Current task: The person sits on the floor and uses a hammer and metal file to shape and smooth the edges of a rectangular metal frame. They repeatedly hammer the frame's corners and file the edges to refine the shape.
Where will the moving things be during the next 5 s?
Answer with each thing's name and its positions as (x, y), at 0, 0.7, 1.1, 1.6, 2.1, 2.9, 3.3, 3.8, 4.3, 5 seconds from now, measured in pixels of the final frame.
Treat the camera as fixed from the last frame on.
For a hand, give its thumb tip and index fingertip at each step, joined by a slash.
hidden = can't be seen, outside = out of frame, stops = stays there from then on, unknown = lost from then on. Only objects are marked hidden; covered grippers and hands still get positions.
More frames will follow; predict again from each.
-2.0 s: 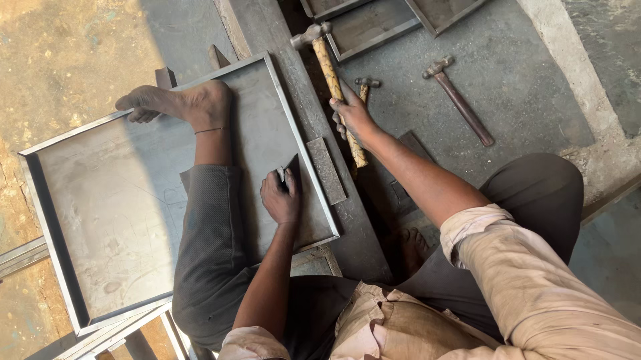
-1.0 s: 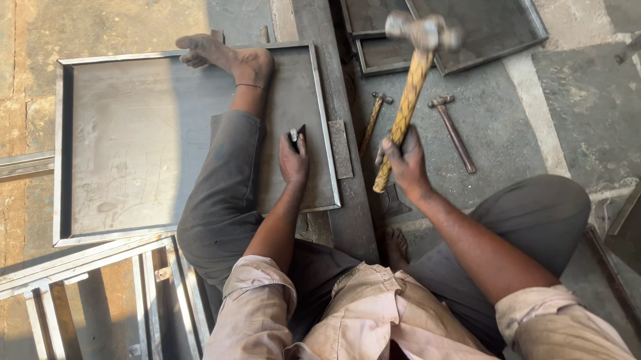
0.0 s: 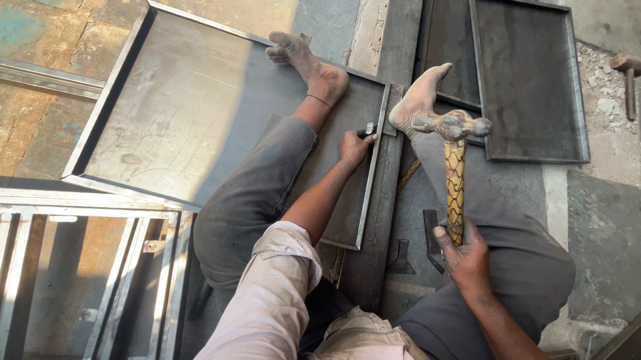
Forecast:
large yellow-handled ball-peen hammer: (455, 170) (403, 76) (418, 1) (419, 20) (398, 14) (413, 93) (438, 76) (418, 57) (401, 92) (453, 28)
wide triangular steel chisel: (368, 131) (370, 90) (365, 90) (364, 96) (365, 106) (374, 107) (369, 113) (363, 114) (363, 130) (366, 131)
left hand: (376, 136)/(367, 133) (376, 93)/(369, 90) (375, 94)/(367, 93) (377, 98)/(372, 99) (376, 105)/(371, 100) (378, 121)/(370, 121) (374, 117)/(362, 116) (372, 118)/(365, 118) (374, 126)/(366, 122) (372, 141)/(366, 140)
right hand: (434, 231)/(440, 229) (425, 104)/(422, 67) (419, 52)/outside (414, 51)/(433, 15) (408, 66)/(439, 20) (432, 127)/(445, 123) (425, 151)/(434, 150) (428, 112)/(443, 107) (418, 104)/(433, 93) (422, 60)/(432, 58)

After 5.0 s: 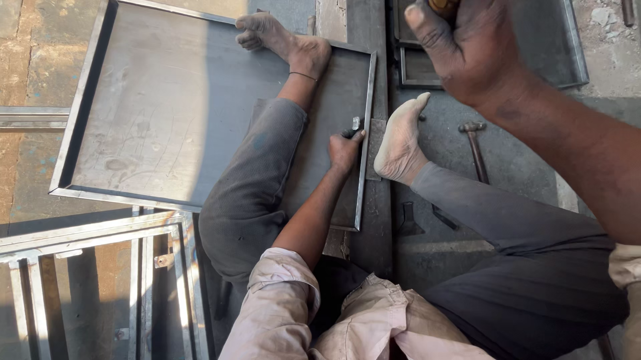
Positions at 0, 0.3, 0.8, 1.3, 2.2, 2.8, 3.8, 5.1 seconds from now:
large rectangular metal tray: (222, 117) (222, 117) (222, 117) (222, 117) (222, 117) (222, 117) (222, 117) (229, 132)
large yellow-handled ball-peen hammer: (441, 6) (381, 104) (388, 139) (397, 150) (413, 139) (399, 194) (417, 205) (296, 219)
wide triangular steel chisel: (355, 127) (347, 148) (345, 174) (347, 188) (339, 172) (333, 190) (329, 171) (413, 187)
left hand: (363, 136)/(357, 136) (359, 144)/(351, 144) (365, 171)/(356, 170) (367, 186)/(357, 183) (352, 167)/(352, 175) (331, 159)/(345, 188) (357, 176)/(350, 179) (314, 235)/(311, 235)
right hand: (411, 50)/(421, 44) (410, 121)/(429, 107) (419, 144)/(430, 132) (427, 170)/(443, 153) (458, 190)/(479, 174) (427, 208)/(423, 189) (405, 253)/(405, 242) (370, 178)/(364, 172)

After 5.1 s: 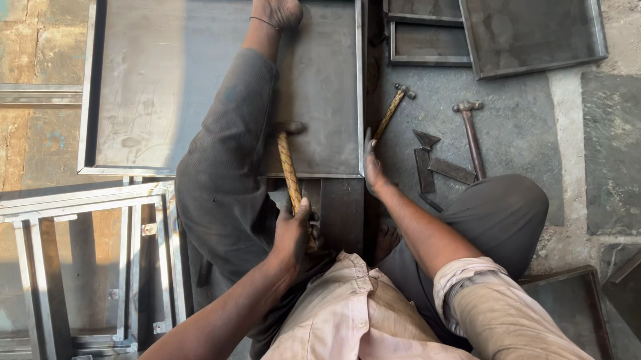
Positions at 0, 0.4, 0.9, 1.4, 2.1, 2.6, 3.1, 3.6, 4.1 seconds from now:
large rectangular metal tray: (222, 78) (234, 50) (233, 57) (241, 79) (247, 105) (250, 102) (229, 59) (242, 31) (231, 23)
large yellow-handled ball-peen hammer: (289, 175) (331, 106) (341, 35) (304, 157) (338, 219) (425, 194) (410, 53) (428, 89) (414, 96)
left hand: (306, 192)/(305, 191) (343, 151)/(333, 144) (361, 94)/(347, 86) (323, 168)/(300, 155) (354, 242)/(341, 229) (394, 239)/(388, 204) (325, 113)/(311, 86) (326, 95)/(313, 70) (322, 101)/(309, 76)
right hand: (378, 131)/(374, 123) (354, 146)/(377, 117) (348, 163)/(366, 133) (376, 150)/(370, 143) (384, 157)/(374, 154) (390, 164)/(389, 160) (388, 76)/(388, 78) (409, 117)/(419, 112) (379, 127)/(388, 120)

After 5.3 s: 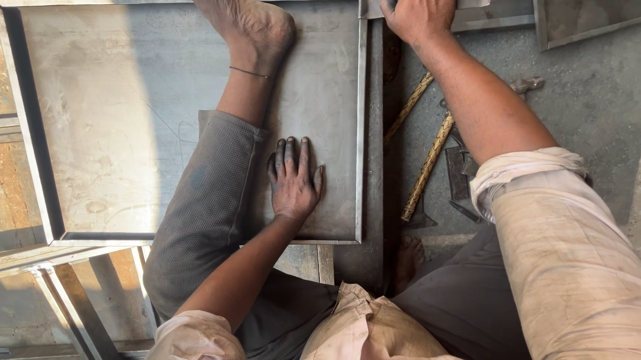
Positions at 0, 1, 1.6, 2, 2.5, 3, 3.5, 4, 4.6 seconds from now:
large rectangular metal tray: (195, 115) (214, 142) (200, 139) (185, 151) (177, 137) (200, 156) (209, 154) (185, 141) (200, 147)
long flat metal file: hidden (426, 48) (423, 73) (411, 103) (413, 102) (423, 139) (428, 171) (407, 169) (411, 195)
left hand: (320, 172)/(302, 142) (325, 173)/(308, 143) (324, 178)/(306, 149) (321, 180)/(304, 151) (318, 183)/(300, 154) (320, 190)/(302, 161) (328, 174)/(312, 145) (325, 163)/(309, 134) (318, 160)/(302, 132)

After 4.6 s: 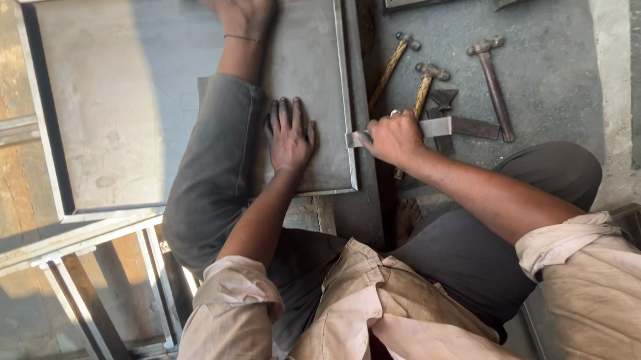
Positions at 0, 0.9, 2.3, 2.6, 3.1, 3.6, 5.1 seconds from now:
large rectangular metal tray: (193, 95) (204, 84) (196, 71) (192, 70) (202, 73) (192, 69) (180, 56)
large yellow-handled ball-peen hammer: (420, 107) (420, 107) (421, 106) (441, 78) (399, 156) (404, 173) outside
long flat metal file: (400, 133) (407, 163) hidden hidden hidden hidden hidden
left hand: (308, 108)/(289, 82) (315, 110)/(297, 84) (307, 92)/(288, 66) (304, 92)/(287, 66) (303, 90)/(286, 65) stops
right hand: (355, 123)/(382, 123) (365, 152)/(390, 151) (403, 112)/(423, 100) (427, 99)/(433, 99) (405, 164)/(409, 148) (408, 175)/(412, 157) outside

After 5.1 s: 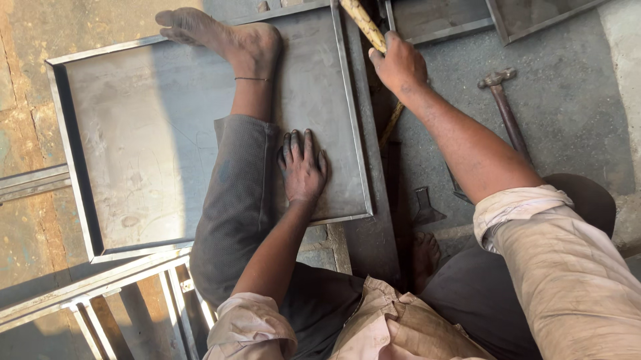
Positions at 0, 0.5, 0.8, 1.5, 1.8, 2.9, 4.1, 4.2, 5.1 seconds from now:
large rectangular metal tray: (210, 133) (206, 144) (218, 159) (263, 156) (279, 151) (249, 118) (275, 127) (275, 129) (280, 158)
large yellow-handled ball-peen hammer: (373, 35) (391, 125) (429, 188) (428, 202) (425, 197) (313, 41) (324, 208) (310, 198) (321, 123)
left hand: (321, 152)/(305, 129) (320, 161)/(304, 140) (364, 161)/(348, 157) (363, 238)/(352, 228) (372, 240)/(360, 233) (339, 73)/(333, 67) (349, 234)/(337, 221) (341, 217)/(331, 207) (350, 154)/(328, 139)
right hand: (372, 50)/(387, 46) (396, 144)/(408, 133) (419, 192)/(427, 194) (422, 197)/(421, 196) (413, 207)/(411, 196) (355, 173)/(365, 147) (385, 176)/(394, 154) (380, 183)/(394, 159) (376, 195)/(384, 170)

